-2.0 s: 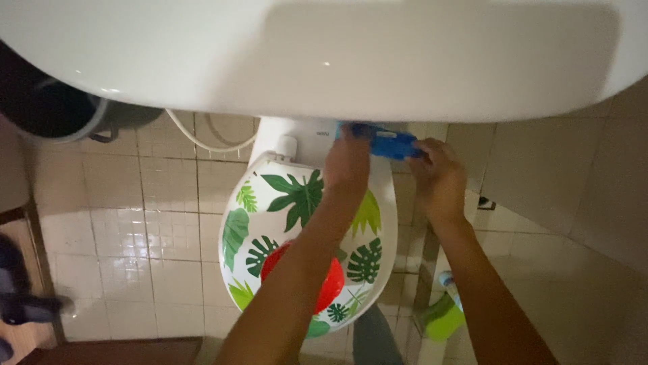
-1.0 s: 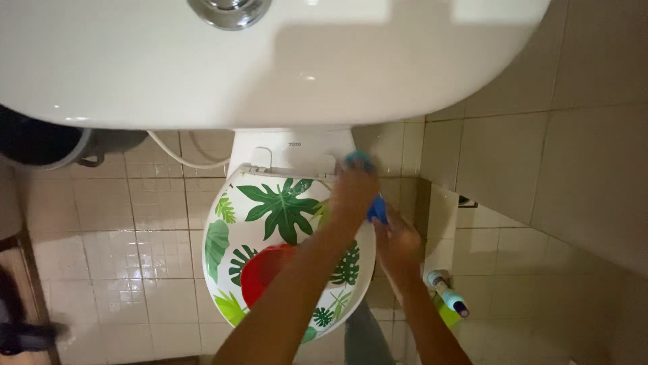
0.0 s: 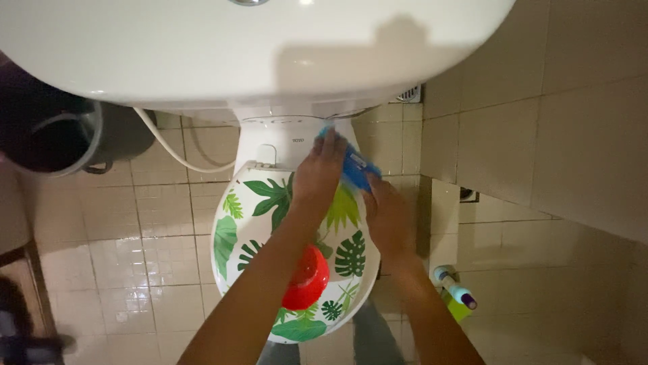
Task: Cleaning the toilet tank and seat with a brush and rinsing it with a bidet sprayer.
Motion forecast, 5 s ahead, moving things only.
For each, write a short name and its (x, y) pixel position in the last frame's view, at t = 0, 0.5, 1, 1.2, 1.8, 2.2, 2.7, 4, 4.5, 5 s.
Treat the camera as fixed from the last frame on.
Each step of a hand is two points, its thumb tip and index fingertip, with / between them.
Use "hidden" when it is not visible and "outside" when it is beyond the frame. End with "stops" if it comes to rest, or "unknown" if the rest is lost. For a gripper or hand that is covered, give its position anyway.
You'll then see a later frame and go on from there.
blue scrub brush: (354, 165) (242, 187) (222, 210) (220, 217) (143, 313) hidden hidden hidden hidden hidden
left hand: (335, 162)/(342, 140) (225, 204)/(221, 170) (191, 219)/(202, 207) (190, 235)/(198, 209) outside unknown
right hand: (367, 193)/(370, 177) (257, 211)/(258, 192) (239, 225)/(238, 206) (252, 242)/(251, 214) (284, 296)/(269, 243) unknown

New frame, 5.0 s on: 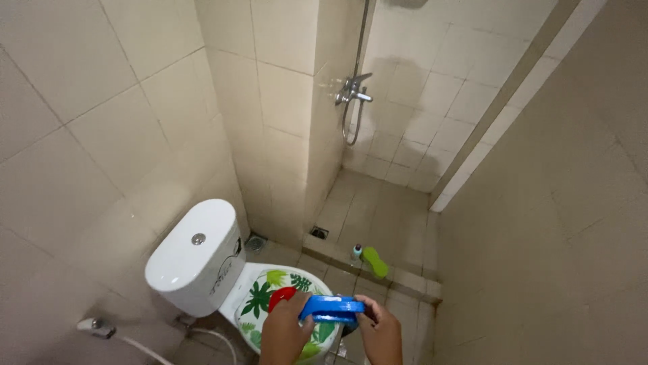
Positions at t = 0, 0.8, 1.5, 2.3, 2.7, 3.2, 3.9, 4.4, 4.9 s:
blue scrub brush: (332, 308) (292, 272) (301, 274) (298, 278) (296, 288) (311, 299) (384, 335) (386, 339) (384, 346)
red plastic bowl: (282, 298) (282, 298) (282, 298) (282, 298) (282, 317) (292, 320) (365, 352) (375, 343) (377, 347)
left hand: (310, 319)/(307, 291) (276, 299)/(282, 282) (282, 297)/(286, 286) (276, 296)/(278, 290) (275, 295)/(275, 286) (288, 304)/(290, 296) (361, 336)/(363, 329) (366, 338)/(367, 327) (370, 342)/(372, 335)
right hand: (361, 318)/(359, 304) (311, 296)/(314, 288) (305, 294)/(308, 287) (299, 303)/(311, 292) (299, 311)/(309, 301) (311, 319)/(317, 313) (380, 360)/(384, 354) stops

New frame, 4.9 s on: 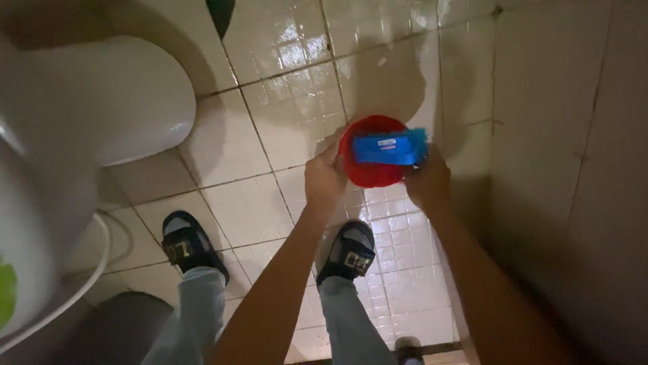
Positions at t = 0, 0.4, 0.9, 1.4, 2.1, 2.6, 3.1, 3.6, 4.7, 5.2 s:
left hand: (345, 154)/(345, 131) (343, 149)/(344, 126) (356, 194)/(355, 162) (168, 338)/(169, 278) unknown
right hand: (405, 165)/(417, 154) (395, 153)/(408, 144) (436, 191)/(443, 185) (356, 318)/(373, 291) unknown

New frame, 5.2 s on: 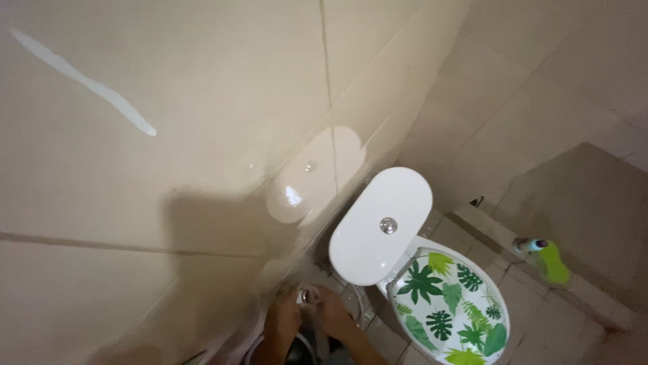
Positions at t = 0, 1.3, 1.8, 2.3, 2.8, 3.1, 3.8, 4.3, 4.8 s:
white bidet sprayer: (305, 297) (424, 301) (411, 309) (432, 314) (418, 288) (410, 281) (410, 270) (446, 273) (461, 289)
left hand: (295, 304)/(297, 283) (420, 266)/(426, 268) (395, 261)/(397, 255) (397, 258)/(395, 249) (393, 236)/(390, 229) (390, 236)/(387, 229) (399, 247)/(411, 247) (453, 269)/(449, 261) (473, 299)/(469, 290)
right hand: (303, 306)/(303, 288) (402, 311)/(407, 305) (398, 321)/(401, 321) (418, 331)/(421, 329) (406, 305)/(408, 304) (398, 297)/(401, 298) (395, 280)/(397, 277) (429, 269)/(423, 269) (439, 285)/(432, 284)

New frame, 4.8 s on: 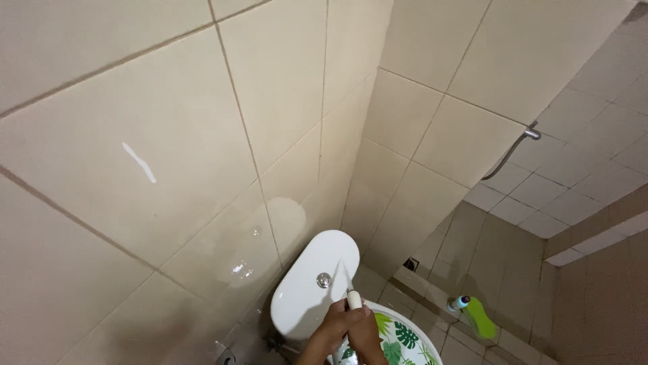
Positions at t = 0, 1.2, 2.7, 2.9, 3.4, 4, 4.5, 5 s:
white bidet sprayer: (354, 302) (366, 363) outside outside outside outside outside outside
left hand: (364, 309)/(365, 306) outside outside outside outside outside outside outside
right hand: (349, 308)/(345, 310) outside outside outside outside outside outside outside

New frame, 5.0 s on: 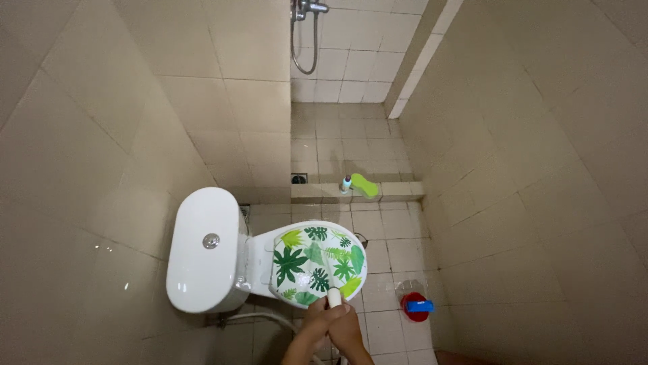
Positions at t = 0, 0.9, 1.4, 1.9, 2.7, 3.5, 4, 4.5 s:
white bidet sprayer: (334, 298) (361, 298) (370, 309) (341, 309) (280, 321) (259, 340) (288, 331) (291, 322)
left hand: (345, 307)/(345, 302) (372, 306)/(371, 297) (380, 315)/(381, 320) (345, 314)/(350, 313) (293, 321)/(294, 318) (273, 335)/(272, 338) (299, 330)/(302, 331) (302, 322)/(303, 317)
right hand: (325, 306)/(325, 304) (355, 305)/(351, 305) (362, 316)/(361, 320) (334, 319)/(333, 323) (279, 337)/(279, 332) (259, 357)/(258, 351) (288, 342)/(293, 336) (291, 332)/(294, 329)

